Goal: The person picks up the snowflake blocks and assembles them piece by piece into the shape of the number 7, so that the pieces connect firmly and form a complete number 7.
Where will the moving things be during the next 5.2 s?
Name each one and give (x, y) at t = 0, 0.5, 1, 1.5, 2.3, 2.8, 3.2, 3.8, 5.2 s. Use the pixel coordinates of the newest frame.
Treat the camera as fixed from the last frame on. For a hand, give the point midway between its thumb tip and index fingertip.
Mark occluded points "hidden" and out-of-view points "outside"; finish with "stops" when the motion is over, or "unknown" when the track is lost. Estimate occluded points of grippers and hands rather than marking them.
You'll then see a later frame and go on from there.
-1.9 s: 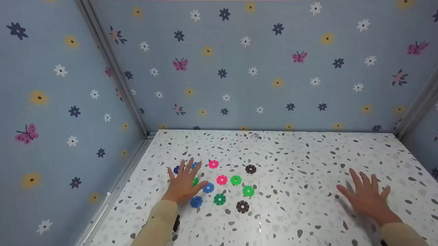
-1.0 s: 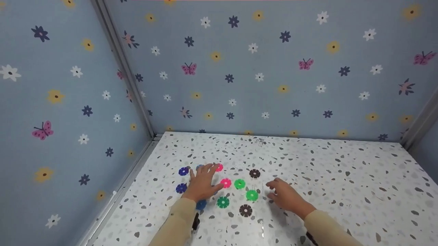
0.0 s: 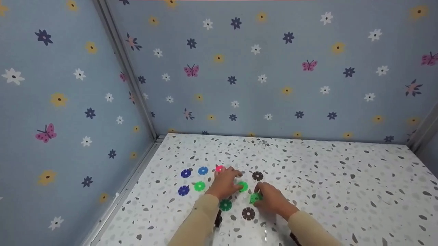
light green snowflake block: (255, 198) (262, 197) (266, 196) (272, 193) (271, 195) (274, 198) (274, 197) (276, 197) (277, 195)
light green snowflake block: (242, 186) (242, 186) (243, 186) (254, 189) (264, 194) (268, 197) (269, 196) stops
pink snowflake block: (229, 185) (229, 185) (229, 185) (229, 185) (229, 185) (229, 185) (229, 185) (229, 185) (256, 192)
left hand: (238, 177) (237, 182) (239, 182) (248, 186) (255, 191) (260, 194) (261, 193) (229, 178) (249, 185)
right hand: (249, 195) (259, 190) (265, 190) (270, 186) (268, 188) (270, 190) (271, 189) (274, 189) (273, 186)

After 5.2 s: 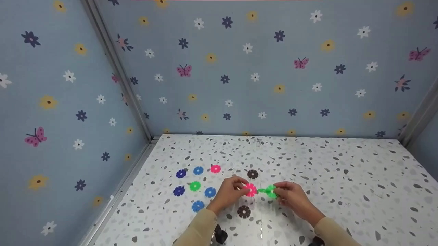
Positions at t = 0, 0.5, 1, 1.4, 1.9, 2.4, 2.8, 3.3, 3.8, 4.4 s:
light green snowflake block: (272, 192) (272, 192) (271, 193) (272, 193) (272, 182) (270, 179) (276, 179) (281, 180) (282, 184) (282, 184)
light green snowflake block: (264, 191) (263, 191) (263, 192) (264, 193) (265, 185) (265, 186) (271, 185) stops
pink snowflake block: (250, 190) (251, 190) (252, 191) (255, 193) (257, 188) (261, 192) (266, 191) stops
brown snowflake block: (244, 212) (244, 212) (244, 212) (244, 212) (244, 212) (244, 212) (244, 212) (244, 212) (246, 207) (253, 195)
left hand: (244, 184) (246, 183) (247, 185) (249, 186) (250, 181) (252, 186) (246, 195) (240, 207) (242, 204) (246, 192)
right hand: (268, 184) (269, 184) (268, 185) (269, 185) (271, 181) (259, 187) stops

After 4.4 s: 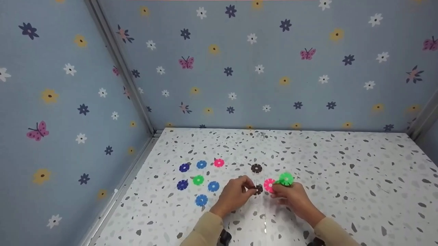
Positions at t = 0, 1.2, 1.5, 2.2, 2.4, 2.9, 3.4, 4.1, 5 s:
brown snowflake block: (257, 189) (260, 185) (262, 187) (266, 193) (266, 194) (267, 193) (266, 191) (265, 188) (265, 187)
dark green snowflake block: (224, 198) (224, 198) (224, 198) (224, 198) (224, 198) (225, 197) (226, 195) (247, 190) (256, 189)
left hand: (250, 187) (254, 183) (257, 184) (227, 192) (221, 195) (220, 196) (223, 195) (244, 185) (252, 181)

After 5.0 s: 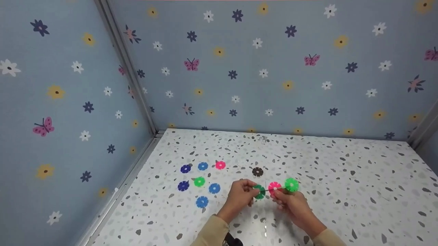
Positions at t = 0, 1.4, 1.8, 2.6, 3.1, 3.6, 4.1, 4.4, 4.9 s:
light green snowflake block: (292, 185) (284, 196) (285, 193) (283, 192) (279, 194) (277, 195) stops
light green snowflake block: (283, 188) (279, 189) (281, 185) (281, 185) (277, 186) (275, 186) stops
pink snowflake block: (274, 189) (273, 182) (276, 178) (278, 177) (275, 177) (273, 178) stops
brown snowflake block: (267, 191) (267, 175) (272, 170) (275, 169) (272, 170) (271, 171) stops
dark green snowflake block: (259, 192) (262, 169) (268, 164) (274, 163) (271, 164) (270, 165) (268, 165) stops
blue snowflake block: (214, 188) (214, 188) (216, 188) (246, 191) (264, 194) (267, 195) stops
left hand: (254, 184) (214, 178) (210, 184) (239, 185) (256, 192) (259, 192) (260, 194) stops
right hand: (268, 186) (279, 190) (281, 187) (281, 186) (276, 187) (274, 188) stops

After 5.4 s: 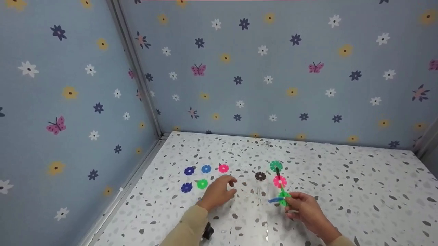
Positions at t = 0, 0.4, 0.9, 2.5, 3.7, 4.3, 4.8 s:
light green snowflake block: (202, 184) (202, 184) (204, 183) (258, 197) (264, 199) stops
left hand: (232, 182) (204, 175) (200, 179) (252, 190) (259, 194) (257, 195) (235, 191)

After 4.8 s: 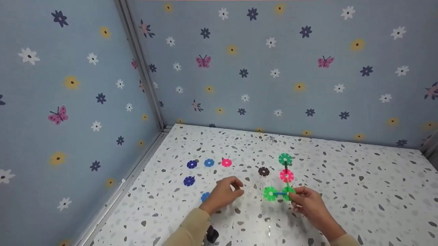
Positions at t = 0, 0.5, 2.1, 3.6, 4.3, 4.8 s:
light green snowflake block: (288, 193) (291, 194) hidden (287, 191) (293, 186) (297, 186)
brown snowflake block: (286, 167) (288, 168) hidden (281, 166) (279, 162) (283, 163)
dark green snowflake block: (285, 159) (287, 160) hidden (280, 159) (275, 156) (279, 157)
blue snowflake block: (279, 194) (281, 194) hidden (279, 192) (286, 188) (290, 189)
light green snowflake block: (270, 194) (272, 193) hidden (269, 193) (277, 192) (282, 193)
blue snowflake block: (205, 197) (209, 196) (255, 193) (261, 193) (270, 196) (274, 197)
left hand: (239, 186) (206, 194) (248, 189) (254, 192) (262, 194) (261, 193)

